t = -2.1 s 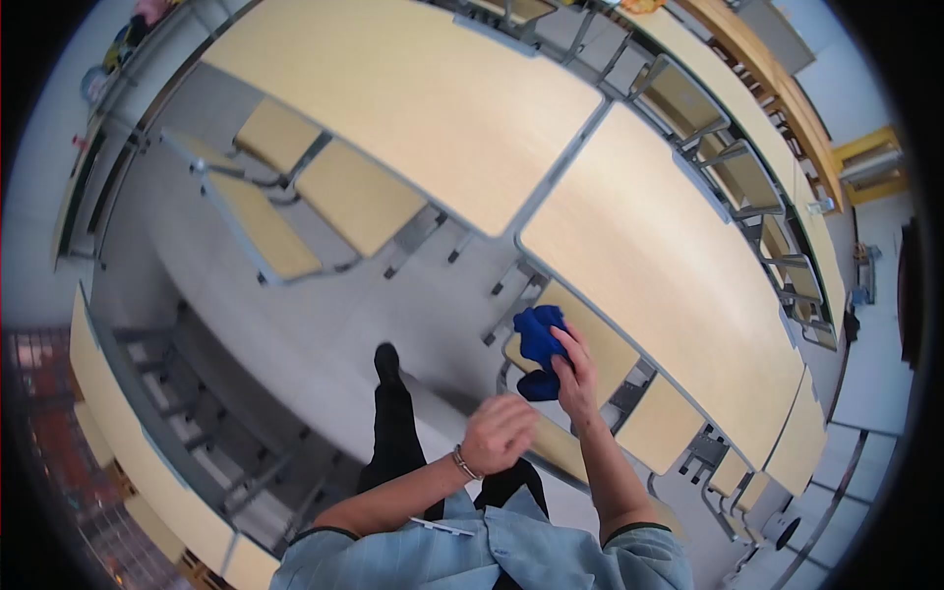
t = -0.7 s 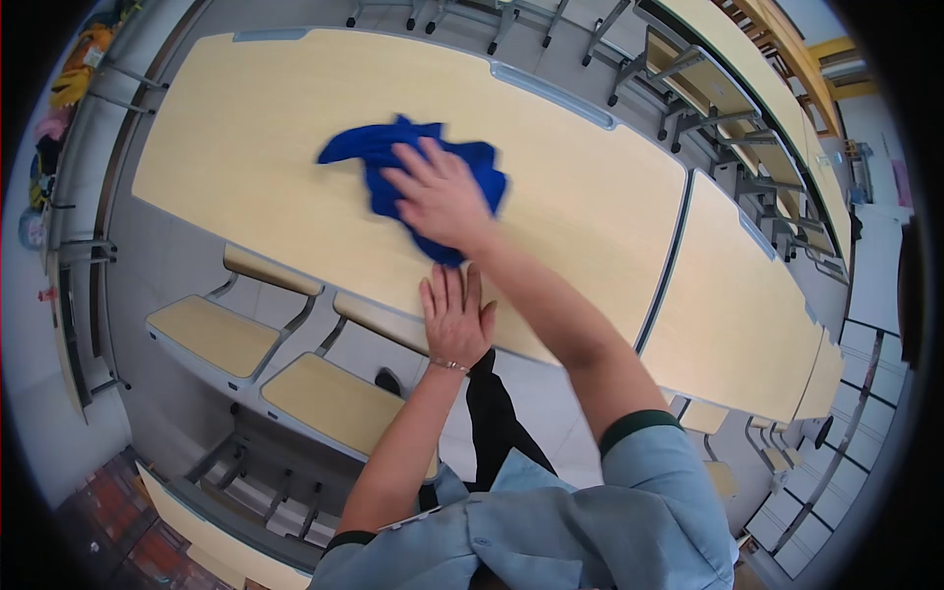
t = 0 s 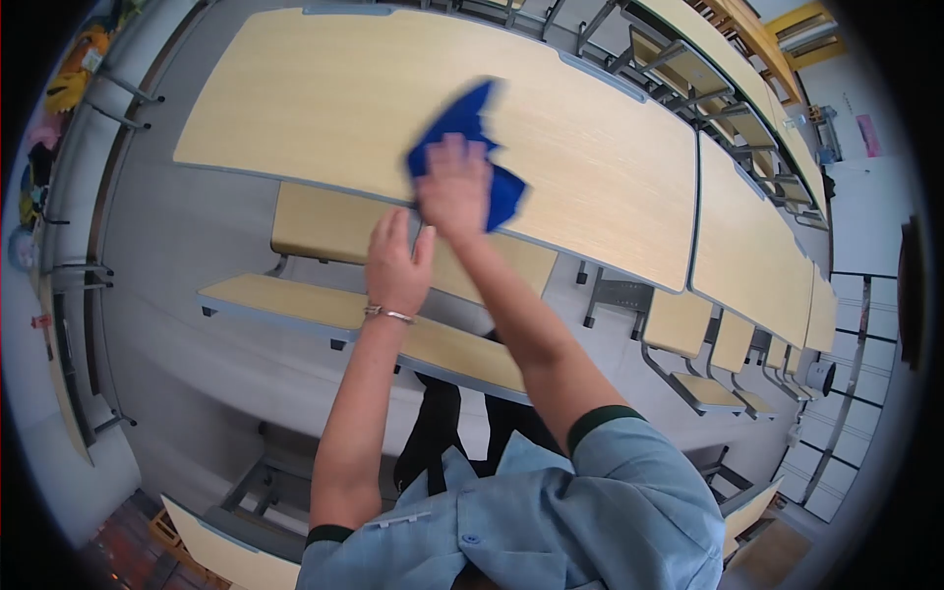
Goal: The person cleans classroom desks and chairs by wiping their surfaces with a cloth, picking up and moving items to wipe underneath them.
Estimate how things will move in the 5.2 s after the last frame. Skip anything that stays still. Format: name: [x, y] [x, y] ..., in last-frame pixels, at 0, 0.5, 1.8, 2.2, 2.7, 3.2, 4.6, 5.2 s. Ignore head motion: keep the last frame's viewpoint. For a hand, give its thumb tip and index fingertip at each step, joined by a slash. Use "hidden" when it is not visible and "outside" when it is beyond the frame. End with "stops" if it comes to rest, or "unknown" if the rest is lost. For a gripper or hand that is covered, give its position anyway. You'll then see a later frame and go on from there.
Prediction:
blue cleaning cloth: [462, 159] [584, 163] [200, 128] [381, 131] [580, 234] [358, 246] hidden [551, 362]
left hand: [430, 231]/[405, 210] [346, 190]/[328, 169] [325, 181]/[325, 151] [266, 203]/[270, 185] [326, 234]/[320, 205] [356, 358]/[352, 309] [423, 388]/[430, 345] [420, 378]/[429, 342]
right hand: [430, 181]/[442, 150] [579, 171]/[584, 146] [175, 148]/[178, 125] [374, 160]/[374, 125] [565, 255]/[578, 234] [359, 272]/[337, 261] [475, 243]/[479, 224] [557, 356]/[553, 348]

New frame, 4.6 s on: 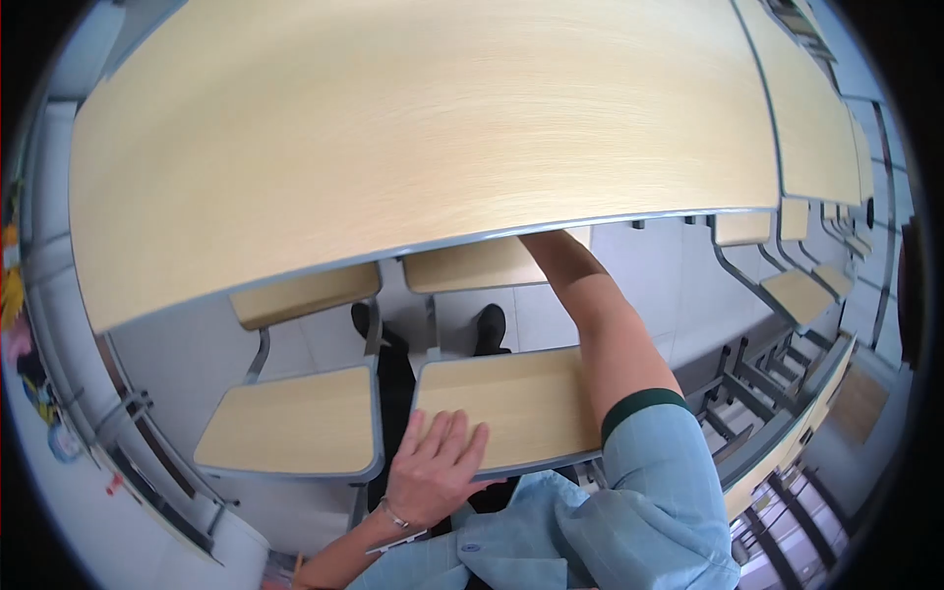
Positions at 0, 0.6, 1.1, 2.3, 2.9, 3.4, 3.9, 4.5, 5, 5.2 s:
blue cleaning cloth: hidden [628, 320] [553, 549] outside outside outside outside outside outside outside
left hand: [493, 480]/[480, 429] [484, 462]/[477, 422] [482, 424]/[465, 382] outside outside outside outside outside outside outside
right hand: [480, 204]/[475, 178] [634, 314]/[625, 301] [573, 558]/[572, 545] outside outside outside outside outside outside outside

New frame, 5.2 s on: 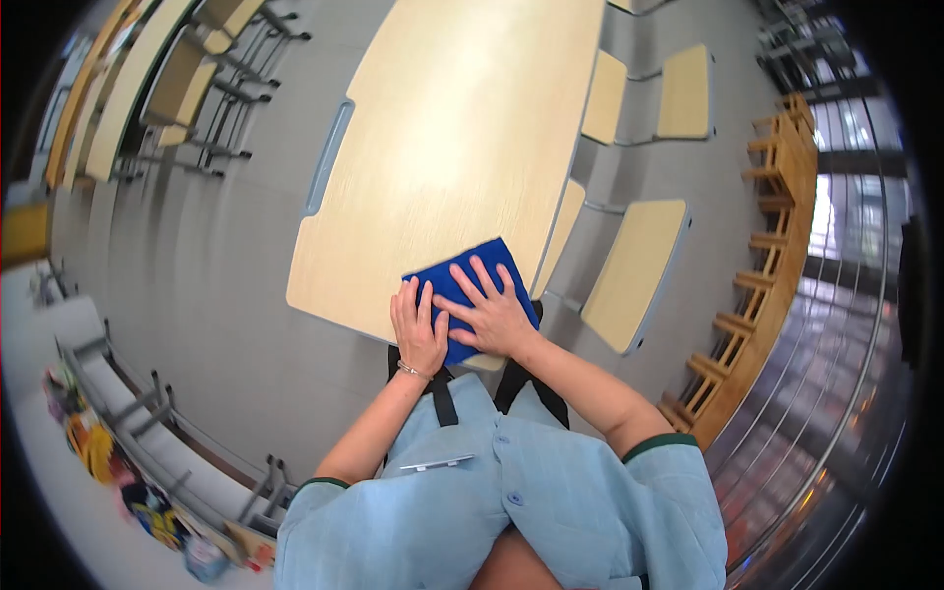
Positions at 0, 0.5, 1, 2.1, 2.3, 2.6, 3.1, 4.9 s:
blue cleaning cloth: [472, 298] [507, 113] [327, 181] [460, 58] [494, 58] [486, 329] [573, 49] [549, 271]
left hand: [444, 312]/[425, 282] [486, 298]/[451, 281] [472, 303]/[440, 300] [460, 301]/[436, 302] [458, 298]/[434, 301] [448, 359]/[434, 364] [517, 378]/[504, 381] [659, 319]/[625, 319]
right hand: [453, 329]/[440, 294] [488, 134]/[488, 103] [319, 198]/[304, 183] [448, 62]/[437, 38] [482, 69]/[477, 46] [493, 343]/[464, 344] [570, 44]/[567, 22] [548, 243]/[528, 255]

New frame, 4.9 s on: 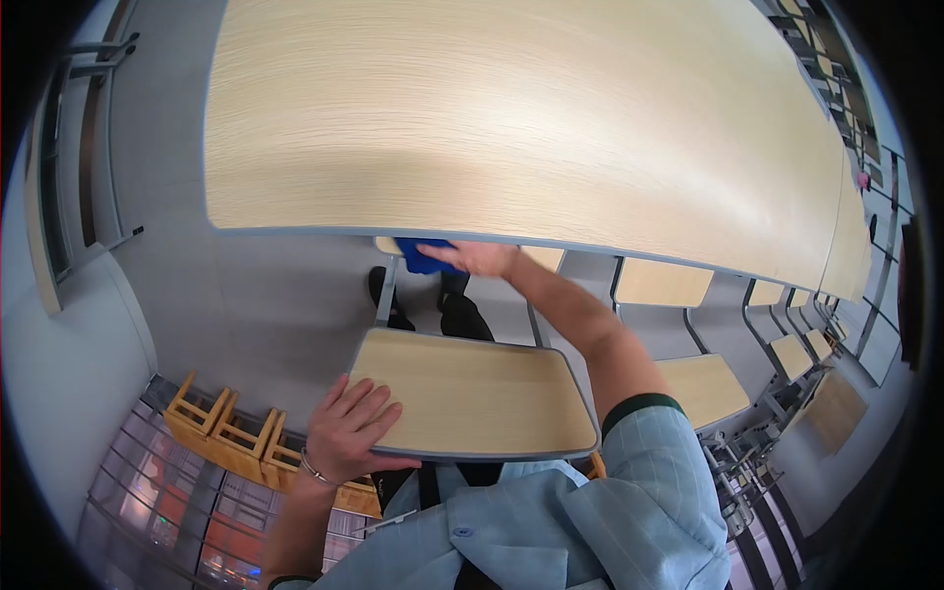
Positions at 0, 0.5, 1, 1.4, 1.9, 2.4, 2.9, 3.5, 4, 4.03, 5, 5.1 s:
blue cleaning cloth: [426, 254] [557, 244] [644, 282] [633, 261] [679, 279] [706, 257] [795, 323] [827, 269] [838, 265] [841, 266] [832, 121] [824, 122]
left hand: [417, 465]/[394, 412] [418, 456]/[396, 411] [573, 506]/[578, 476] [686, 442]/[688, 416] [683, 438]/[680, 419] [685, 438]/[681, 420] [712, 417]/[710, 405] [790, 320]/[789, 313] [820, 289]/[825, 274] [822, 287]/[827, 272] [816, 298]/[821, 285] [815, 300]/[820, 285]
right hand: [466, 240]/[442, 215] [545, 251]/[569, 225] [642, 297]/[644, 269] [628, 279]/[620, 256] [670, 297]/[678, 278] [710, 236]/[719, 224] [787, 328]/[803, 311] [817, 277]/[828, 264] [834, 270]/[843, 260] [838, 269]/[846, 259] [831, 116]/[830, 108] [828, 114]/[827, 108]

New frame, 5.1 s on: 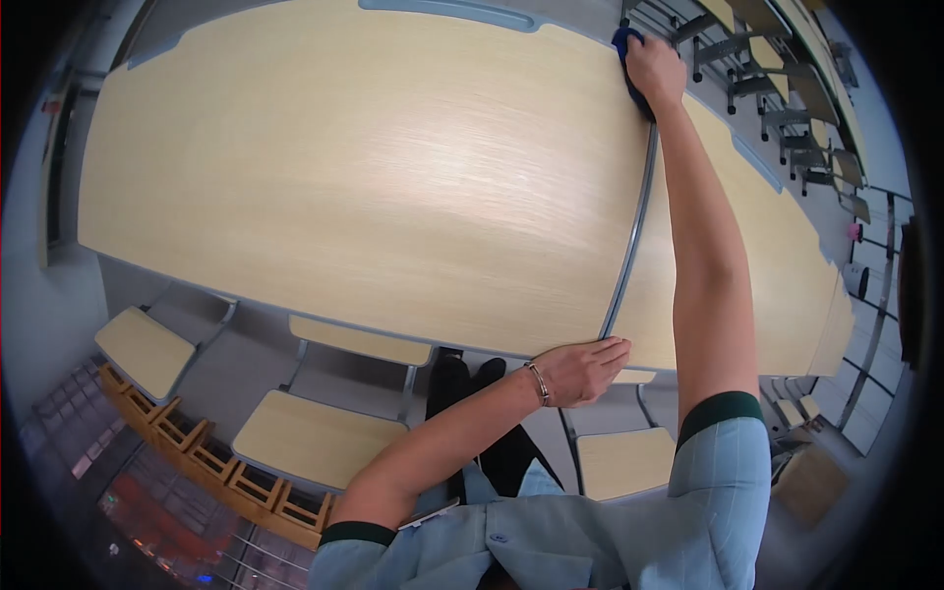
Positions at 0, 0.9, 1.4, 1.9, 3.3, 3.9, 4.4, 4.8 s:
blue cleaning cloth: [633, 65] [562, 265] [570, 264] [640, 413] [564, 176] [578, 313] [689, 314] [777, 346]
left hand: [602, 383]/[620, 356] [600, 391]/[618, 364] [600, 389]/[620, 366] [611, 424]/[639, 358] [450, 266]/[424, 236] [459, 278]/[439, 251] [603, 320]/[596, 294] [652, 319]/[654, 291]
right hand: [630, 44]/[637, 40] [573, 277]/[582, 227] [606, 289]/[630, 255] [676, 414]/[697, 395] [549, 190]/[530, 145] [565, 342]/[551, 305] [671, 317]/[686, 290] [770, 334]/[774, 329]

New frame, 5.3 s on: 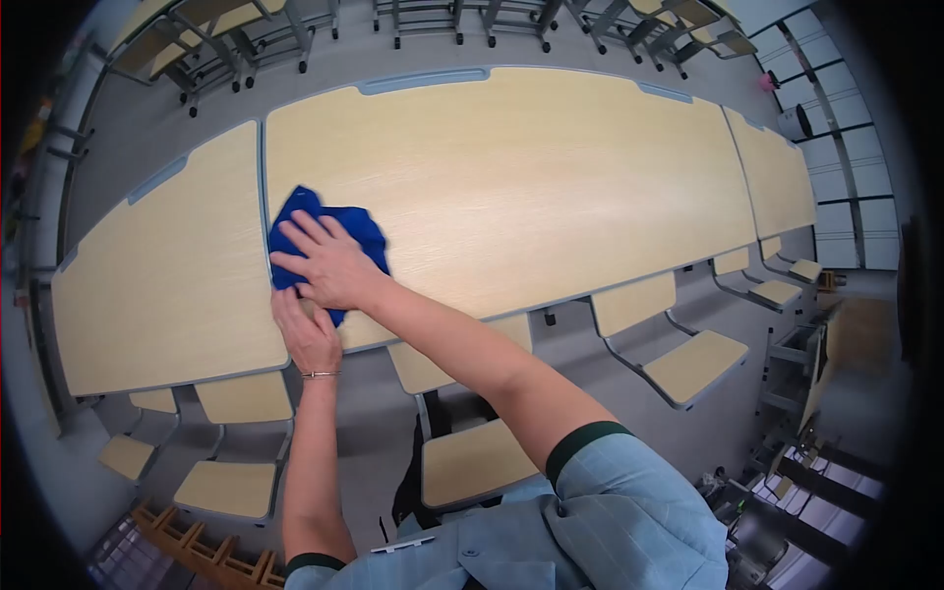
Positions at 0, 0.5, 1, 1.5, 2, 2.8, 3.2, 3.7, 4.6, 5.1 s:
blue cleaning cloth: [327, 248] [524, 96] [635, 215] [745, 246] [609, 185] [751, 233] [622, 273] [484, 350] [538, 345] [608, 305]
left hand: [320, 304]/[289, 284] [305, 307]/[284, 285] [552, 244]/[533, 216] [553, 249]/[539, 222] [550, 252]/[534, 224] [554, 251]/[540, 221] [563, 252]/[545, 231] [545, 450]/[513, 441] [538, 448]/[513, 440] [697, 408]/[694, 375]
right hand: [308, 282]/[286, 251] [508, 92]/[503, 65] [626, 236]/[620, 207] [746, 242]/[754, 230] [601, 208]/[590, 183] [751, 228]/[760, 220] [627, 295]/[619, 270] [489, 374]/[463, 371] [542, 350]/[521, 341] [601, 311]/[588, 301]

